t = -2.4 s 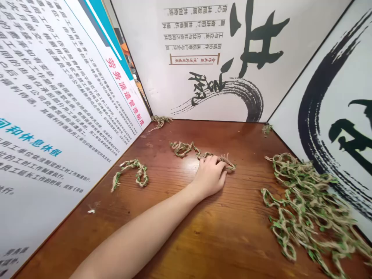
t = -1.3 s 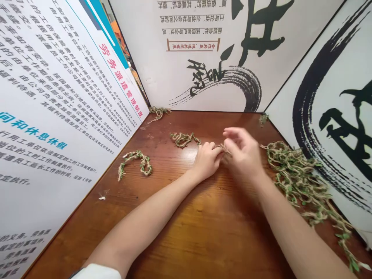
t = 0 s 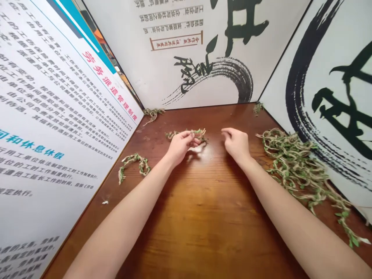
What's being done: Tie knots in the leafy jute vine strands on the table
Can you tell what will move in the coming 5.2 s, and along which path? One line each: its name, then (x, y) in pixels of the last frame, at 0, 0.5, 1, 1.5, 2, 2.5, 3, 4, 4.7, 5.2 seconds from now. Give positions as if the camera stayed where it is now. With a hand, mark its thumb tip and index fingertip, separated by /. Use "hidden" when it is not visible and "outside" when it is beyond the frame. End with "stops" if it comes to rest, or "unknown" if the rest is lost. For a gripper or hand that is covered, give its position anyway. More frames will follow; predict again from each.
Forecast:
leafy jute vine strand: (195, 137) (194, 138) (198, 151) (202, 151) (204, 148) (206, 150) (196, 147) (199, 146) (202, 144) (200, 150)
left hand: (197, 135)/(197, 137) (205, 144)/(204, 139) (208, 155)/(208, 142) (203, 145)/(199, 156) (212, 151)/(204, 148) (211, 149)/(208, 146) (206, 147)/(201, 138) (212, 152)/(216, 149) (206, 145)/(204, 150) (206, 150)/(203, 151)
right hand: (221, 135)/(216, 134) (211, 155)/(204, 143) (210, 155)/(204, 151) (210, 149)/(208, 149) (209, 152)/(205, 154) (210, 146)/(206, 152) (209, 147)/(207, 149) (211, 149)/(209, 145) (212, 152)/(210, 148) (204, 153)/(201, 153)

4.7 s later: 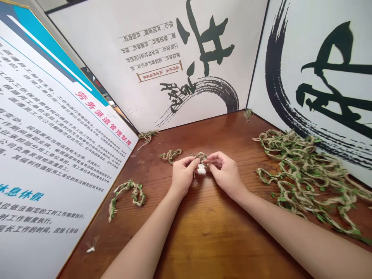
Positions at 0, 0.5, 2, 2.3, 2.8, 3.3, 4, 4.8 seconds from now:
leafy jute vine strand: (198, 158) (196, 164) (198, 166) (198, 167) (200, 167) (196, 165) (200, 167) (205, 166)
right hand: (210, 165)/(208, 160) (201, 168)/(198, 168) (201, 166)/(202, 161) (201, 165)/(204, 163) (205, 163)/(206, 162) (200, 164)/(203, 165) (205, 166)/(207, 159) (211, 153)/(211, 156)

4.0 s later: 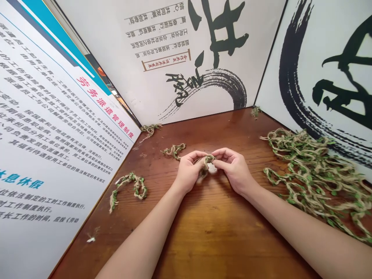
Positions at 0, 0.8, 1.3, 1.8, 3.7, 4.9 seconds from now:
leafy jute vine strand: (205, 163) (210, 162) (210, 163) (211, 157) (213, 153) (218, 143)
left hand: (212, 158)/(209, 158) (213, 159)/(210, 160) (216, 160)/(212, 163) (211, 158)/(209, 159) (205, 151)/(201, 154) (184, 149)/(185, 151)
right hand: (210, 163)/(213, 155) (218, 149)/(217, 152) (222, 151)/(217, 150) (224, 154)/(223, 139) unknown

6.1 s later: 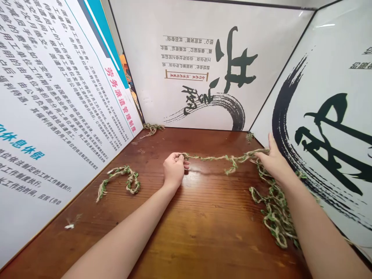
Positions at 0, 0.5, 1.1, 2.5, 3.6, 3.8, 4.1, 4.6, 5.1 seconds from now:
leafy jute vine strand: (230, 159) (230, 168) (229, 171) (232, 172) stops
left hand: (184, 155)/(184, 157) (193, 158)/(195, 157) (188, 156)/(190, 154) (202, 165)/(205, 171) (205, 171)/(200, 162) (207, 169)/(205, 162) (203, 163)/(199, 161) (203, 163)/(200, 162) (204, 169)/(200, 168)

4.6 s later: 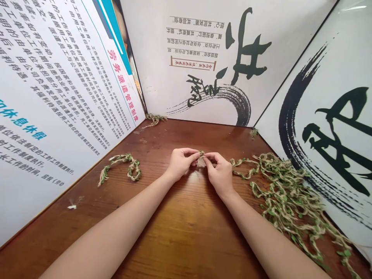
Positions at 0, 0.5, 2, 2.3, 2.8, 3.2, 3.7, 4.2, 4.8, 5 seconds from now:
leafy jute vine strand: (235, 164) (235, 165) (233, 164) (211, 174) (207, 171) (207, 171) (207, 165) (204, 162) (211, 152) (219, 155)
left hand: (205, 154)/(201, 154) (205, 160)/(201, 159) (203, 159)/(201, 157) (204, 163)/(199, 161) (206, 157)/(200, 157) (208, 157)/(202, 157) (209, 157)/(203, 158) (207, 161)/(202, 157) (200, 158)/(196, 154) (201, 155)/(195, 155)
right hand: (204, 158)/(202, 157) (203, 159)/(204, 158) (199, 162)/(200, 164) (198, 167)/(202, 168) (208, 159)/(213, 159) (212, 157)/(212, 149) (211, 149)/(212, 152) (221, 146)/(214, 148) (227, 148)/(224, 154) (240, 149)/(236, 148)

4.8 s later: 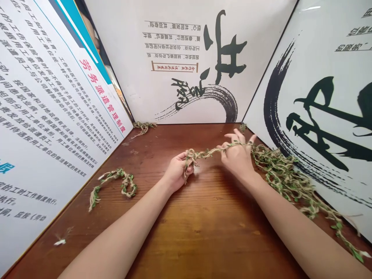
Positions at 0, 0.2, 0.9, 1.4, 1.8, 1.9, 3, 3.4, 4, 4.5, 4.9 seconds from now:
leafy jute vine strand: (206, 154) (215, 155) (207, 165) (224, 144) (234, 148) (232, 148) (226, 148) stops
left hand: (197, 162)/(192, 158) (197, 159)/(191, 159) (202, 161)/(195, 160) (193, 153)/(187, 153) (199, 155)/(194, 155) (200, 155)/(195, 156) (202, 156)/(195, 153) (200, 158)/(196, 155) (190, 153)/(188, 153) (183, 152)/(186, 149) (200, 164)/(204, 155)
right hand: (221, 148)/(220, 153) (234, 146)/(230, 146) (207, 161)/(210, 165) (227, 147)/(227, 146) (205, 165)/(202, 156) (203, 161)/(198, 144) (198, 167)/(193, 161) (200, 165)/(197, 163) (203, 163)/(202, 164) (202, 163)/(200, 165) (204, 165)/(200, 158)

